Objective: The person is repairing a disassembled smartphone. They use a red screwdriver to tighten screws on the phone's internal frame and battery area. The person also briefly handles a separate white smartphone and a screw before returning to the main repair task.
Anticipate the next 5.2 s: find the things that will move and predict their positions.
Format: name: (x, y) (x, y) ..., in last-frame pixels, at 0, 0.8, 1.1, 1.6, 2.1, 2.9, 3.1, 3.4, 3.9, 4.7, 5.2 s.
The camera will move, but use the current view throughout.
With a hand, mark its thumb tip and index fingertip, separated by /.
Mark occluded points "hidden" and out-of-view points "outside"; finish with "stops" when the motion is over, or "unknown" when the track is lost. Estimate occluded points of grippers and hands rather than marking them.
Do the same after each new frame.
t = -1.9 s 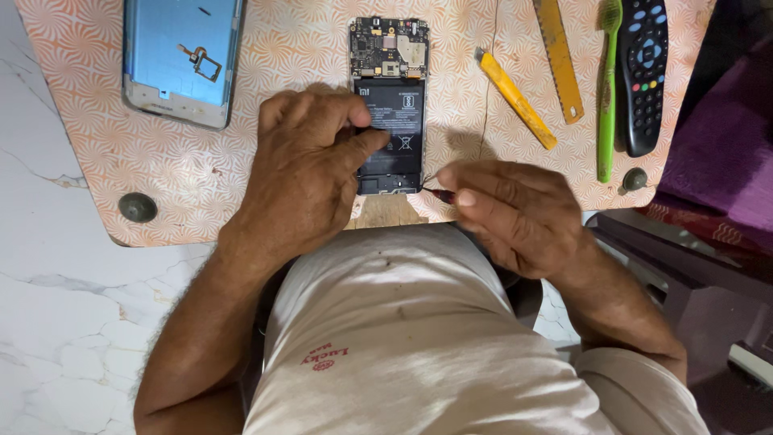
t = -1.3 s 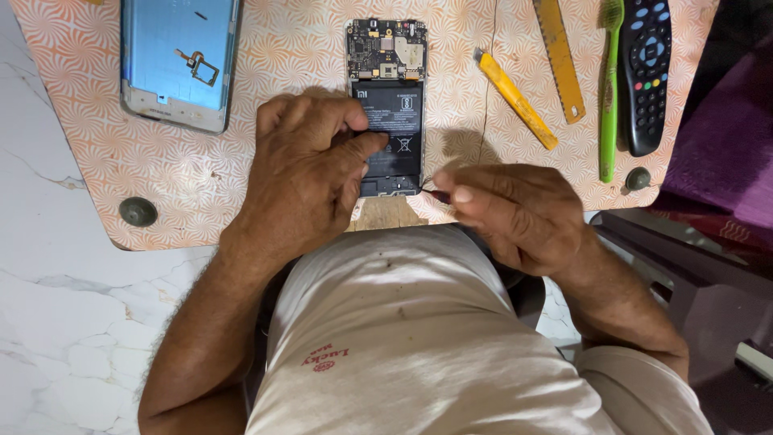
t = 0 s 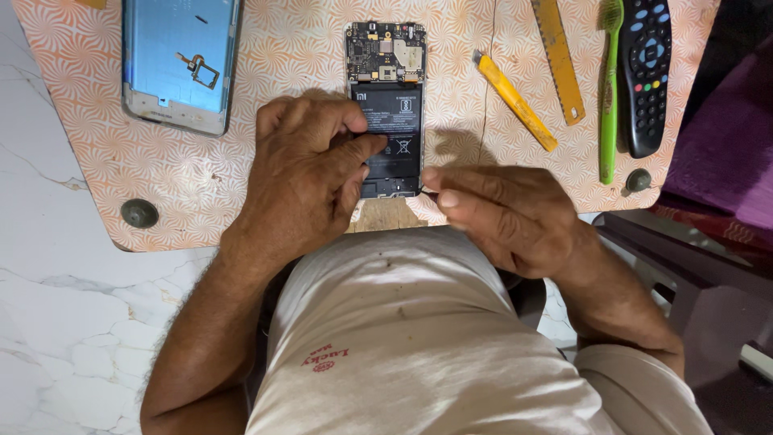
red screwdriver: (432, 196) (434, 193) (445, 193) (418, 197) hidden hidden hidden hidden (434, 200) (433, 25) (483, 36)
left hand: (361, 174)/(380, 143) (363, 174)/(381, 142) (363, 172)/(381, 144) (379, 212)/(383, 142) (383, 206)/(383, 137) (382, 214)/(379, 144) (382, 214)/(379, 144) (381, 215)/(379, 145) (380, 213)/(378, 144) (376, 210)/(369, 145) (373, 220)/(359, 133)
right hand: (451, 220)/(447, 198) (443, 212)/(447, 186) (447, 209)/(456, 175) (447, 228)/(438, 202) (436, 228)/(436, 193) (435, 229)/(428, 208) (430, 222)/(425, 205) (431, 223)/(430, 209) (444, 211)/(445, 195) (423, 52)/(434, 20) (437, 71)/(429, 36)

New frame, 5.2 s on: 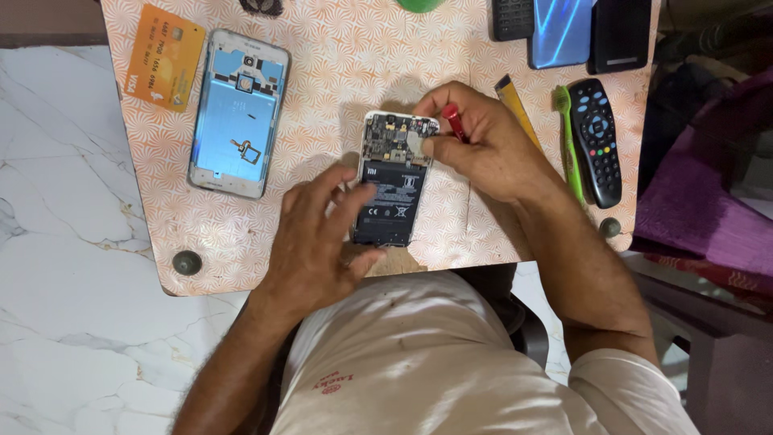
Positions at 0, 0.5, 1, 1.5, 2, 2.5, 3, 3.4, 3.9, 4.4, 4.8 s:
disassembled smartphone with black battery: (393, 180) (394, 188) (394, 205) (394, 202) (385, 202) (387, 202) (387, 206) stops
red screwdriver: (454, 121) (468, 130) (471, 148) (468, 146) (463, 143) (462, 143) (458, 147) stops
left hand: (379, 259)/(368, 188) (381, 225)/(355, 144) (381, 230)/(358, 146) (378, 226)/(365, 150) (373, 223)/(365, 152) (374, 224)/(368, 158) (373, 221)/(365, 164) (373, 221)/(368, 164) (373, 221)/(365, 161) (370, 222)/(364, 165) (371, 220)/(364, 168)
right hand: (423, 145)/(416, 122) (427, 159)/(424, 126) (434, 169)/(430, 139) (431, 170)/(424, 142) (424, 174)/(413, 136) (425, 174)/(414, 137) (422, 178)/(410, 144) stops

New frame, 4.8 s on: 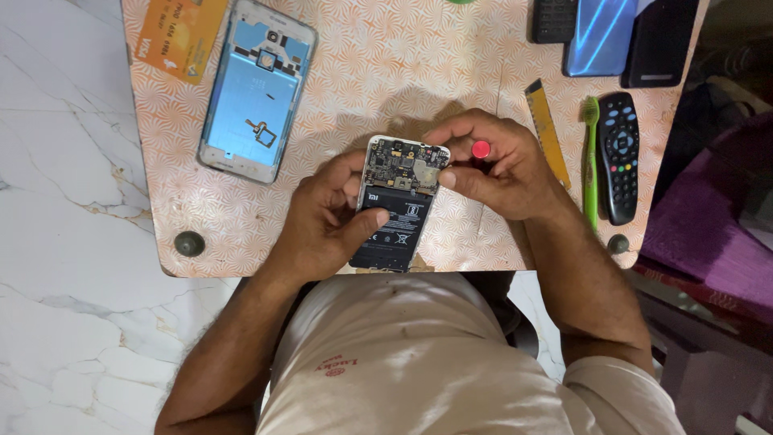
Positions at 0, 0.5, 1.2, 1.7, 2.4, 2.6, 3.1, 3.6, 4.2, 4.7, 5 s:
disassembled smartphone with black battery: (397, 202) (396, 201) (396, 199) (403, 201) (402, 198) (405, 194) (404, 183) (421, 177) (389, 199) stops
red screwdriver: (481, 151) (479, 153) (479, 151) (483, 155) (479, 148) (478, 137) (458, 132) (519, 141) (351, 153) (301, 106) (285, 106)
left hand: (384, 214)/(384, 159) (384, 210)/(382, 154) (384, 209)/(382, 156) (388, 214)/(392, 161) (395, 208)/(378, 139) (422, 224)/(370, 147) (423, 222)/(375, 149) (427, 226)/(394, 157) (362, 239)/(339, 262) (361, 237)/(333, 259) (361, 240)/(340, 254)
right hand: (445, 177)/(430, 138) (445, 198)/(431, 137) (444, 192)/(431, 136) (445, 188)/(433, 143) (439, 164)/(432, 144) (438, 156)/(432, 139) (428, 146)/(428, 133) (471, 136)/(475, 132) (361, 155)/(362, 111) (308, 107)/(311, 58) (294, 107)/(293, 58)

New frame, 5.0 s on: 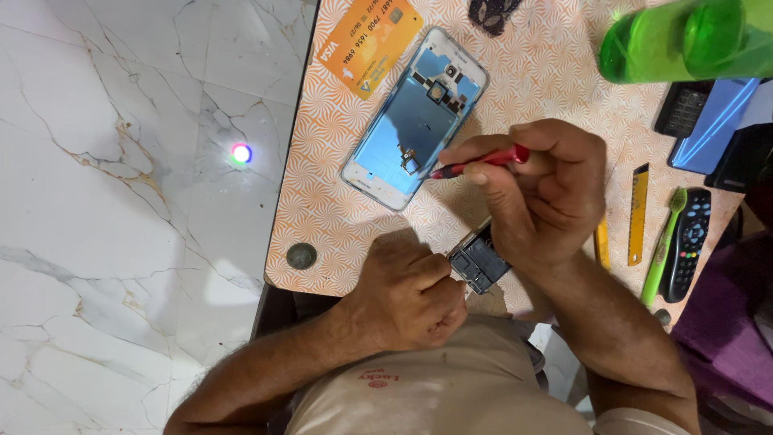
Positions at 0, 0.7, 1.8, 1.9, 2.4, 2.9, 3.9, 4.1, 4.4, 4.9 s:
red screwdriver: (478, 163) (480, 155) (443, 175) (429, 174) (426, 174) (552, 223) (584, 266) (582, 266) (577, 272) (578, 271)
tiny screw: hidden hidden hidden hidden (365, 185) (464, 225) (501, 259) stops
small square part with flex cable: (408, 161) (407, 150) (413, 139) stops
left hand: (459, 292)/(438, 301) (457, 297)/(447, 297) (455, 307)/(434, 310) (456, 308)/(434, 309) (457, 309)/(434, 311) (456, 245)/(446, 217) (484, 259)/(485, 251) stops
right hand: (480, 166)/(518, 131) (483, 153)/(527, 125) (448, 179)/(483, 150) (432, 173)/(468, 147) (433, 174)/(465, 144) (568, 228)/(622, 201) (598, 270)/(648, 248) (596, 269)/(645, 247) (581, 273)/(638, 261) (583, 271)/(640, 259)

